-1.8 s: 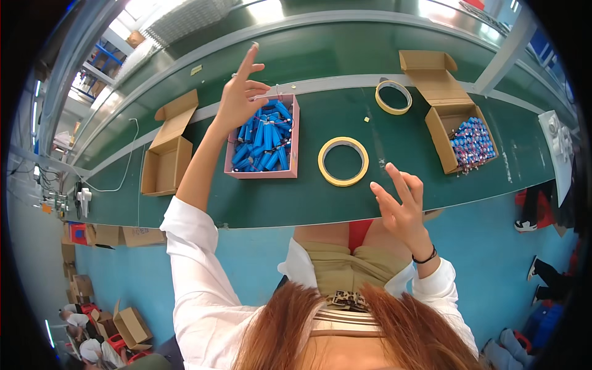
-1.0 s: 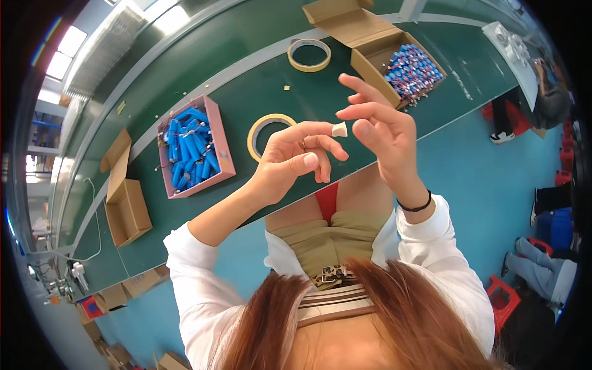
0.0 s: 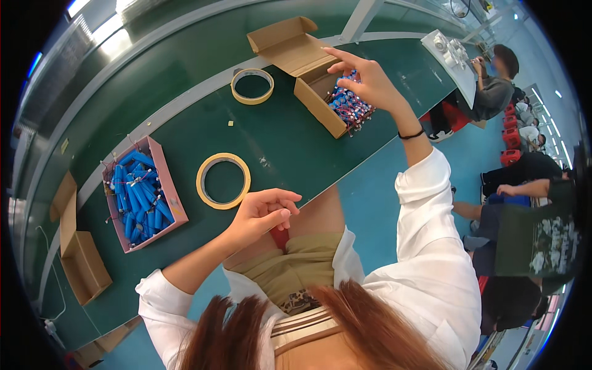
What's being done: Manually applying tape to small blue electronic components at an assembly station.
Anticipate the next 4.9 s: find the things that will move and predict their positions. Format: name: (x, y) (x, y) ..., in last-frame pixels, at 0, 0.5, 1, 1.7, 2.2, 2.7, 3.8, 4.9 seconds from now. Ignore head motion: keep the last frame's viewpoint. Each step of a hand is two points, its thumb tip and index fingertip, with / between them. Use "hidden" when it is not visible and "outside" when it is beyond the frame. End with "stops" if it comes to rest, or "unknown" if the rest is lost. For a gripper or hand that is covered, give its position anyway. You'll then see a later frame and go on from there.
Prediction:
small piece of masking tape: (324, 48) hidden hidden hidden hidden hidden (284, 188) hidden
blue battery cell with wire lead: hidden hidden (338, 65) (258, 189) (254, 204) (257, 206) (255, 208) (261, 207)
left hand: (289, 212)/(299, 198) (285, 217)/(296, 204) (269, 207)/(281, 197) (240, 189)/(252, 170) (253, 197)/(259, 190) (252, 202)/(253, 190) (260, 206)/(265, 196) (255, 206)/(259, 194)
right hand: (342, 81)/(327, 46) (333, 88)/(311, 68) (345, 51)/(339, 33) (268, 179)/(257, 154) (272, 220)/(266, 206) (275, 198)/(278, 193) (288, 191)/(292, 188) (274, 207)/(277, 209)

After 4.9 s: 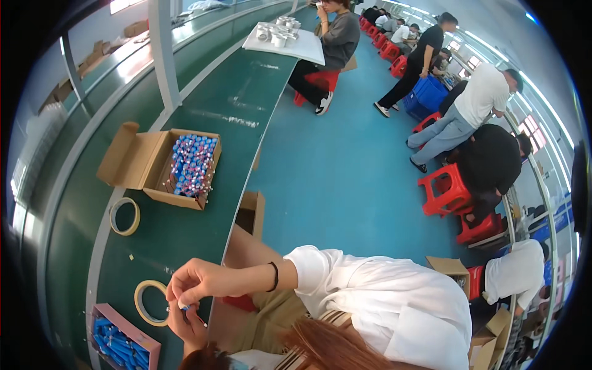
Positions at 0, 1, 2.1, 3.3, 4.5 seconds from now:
small piece of masking tape: hidden (171, 293) (181, 294) (183, 292) (189, 291)
right hand: (185, 305)/(189, 304) (172, 287)/(177, 289) (179, 286)/(181, 287) (180, 288)/(178, 288) (189, 299)/(183, 290)

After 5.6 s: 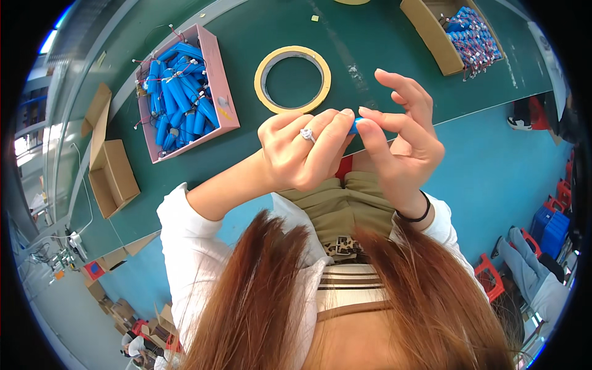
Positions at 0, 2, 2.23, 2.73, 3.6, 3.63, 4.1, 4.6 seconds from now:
small piece of masking tape: (359, 120) (337, 118) (349, 125) (315, 118) hidden hidden hidden hidden
blue battery cell with wire lead: (354, 126) (323, 119) (339, 132) (303, 132) hidden hidden hidden hidden
left hand: (342, 120)/(344, 111) (331, 116)/(318, 111) (355, 138)/(333, 124) (323, 132)/(294, 126) (172, 60)/(173, 51) (173, 59)/(173, 51) (116, 51)/(119, 42) unknown
right hand: (359, 126)/(361, 115) (331, 121)/(334, 94) (366, 137)/(361, 109) (346, 128)/(343, 104) (362, 92)/(355, 72) (362, 93)/(355, 73) (385, 82)/(378, 65) (348, 100)/(328, 90)

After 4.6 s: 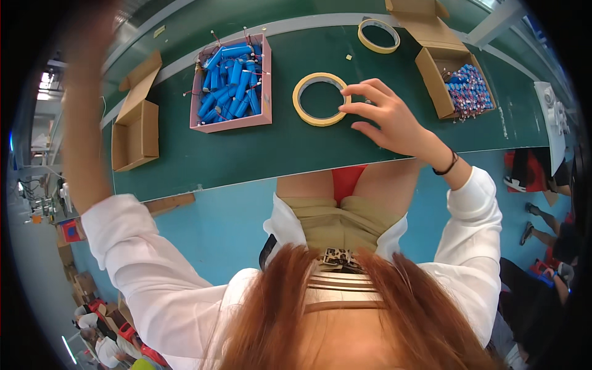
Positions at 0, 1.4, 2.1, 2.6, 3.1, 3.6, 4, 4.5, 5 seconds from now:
yellow masking tape roll: (322, 99) (328, 106) (295, 98) (288, 98) (287, 99) (283, 101) stops
left hand: outside (332, 138)/(334, 113) (320, 130)/(309, 104) (311, 119)/(303, 98) (310, 118)/(306, 102) stops
right hand: (360, 122)/(348, 110) (341, 113)/(343, 87) (316, 119)/(317, 105) (314, 111)/(317, 103) stops

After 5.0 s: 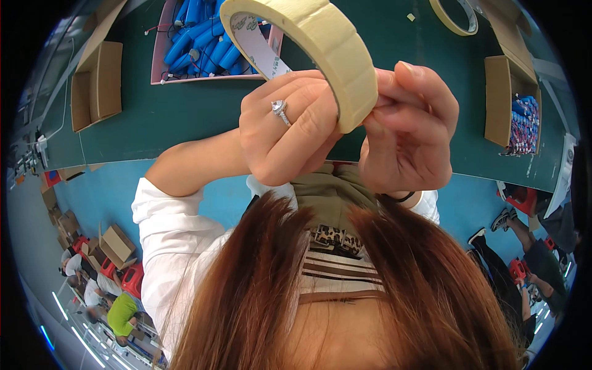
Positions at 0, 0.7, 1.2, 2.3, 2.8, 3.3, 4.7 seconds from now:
yellow masking tape roll: (301, 55) (301, 55) (308, 55) (311, 53) (310, 56) (308, 59) (384, 67)
small piece of masking tape: hidden hidden hidden hidden (367, 115) (369, 124) (527, 155)
left hand: (341, 104)/(350, 85) (338, 98)/(342, 83) (342, 99)/(350, 81) (337, 111)/(354, 68) (332, 108)/(352, 68) (335, 110)/(353, 87) (359, 110)/(393, 100)
right hand: (364, 104)/(377, 104) (378, 103)/(380, 92) (377, 113)/(379, 88) (371, 108)/(389, 96) (361, 108)/(383, 111) (353, 126)/(400, 110) (524, 153)/(532, 162)

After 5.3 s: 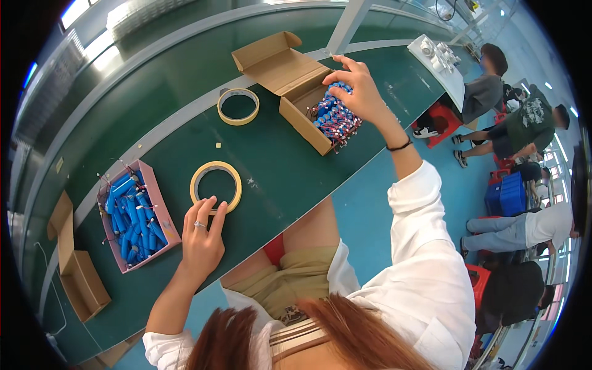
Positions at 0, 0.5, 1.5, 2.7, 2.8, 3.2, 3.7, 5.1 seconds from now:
small piece of masking tape: (332, 55) (319, 60) (330, 57) (337, 57) (337, 57) (335, 58) (332, 56) (326, 79)
right hand: (333, 91)/(329, 82) (335, 94)/(327, 94) (340, 87)/(344, 86) (347, 84)/(341, 81) (346, 85)/(341, 82) (346, 86)/(340, 82) (345, 84)/(337, 82) (352, 109)/(334, 104)

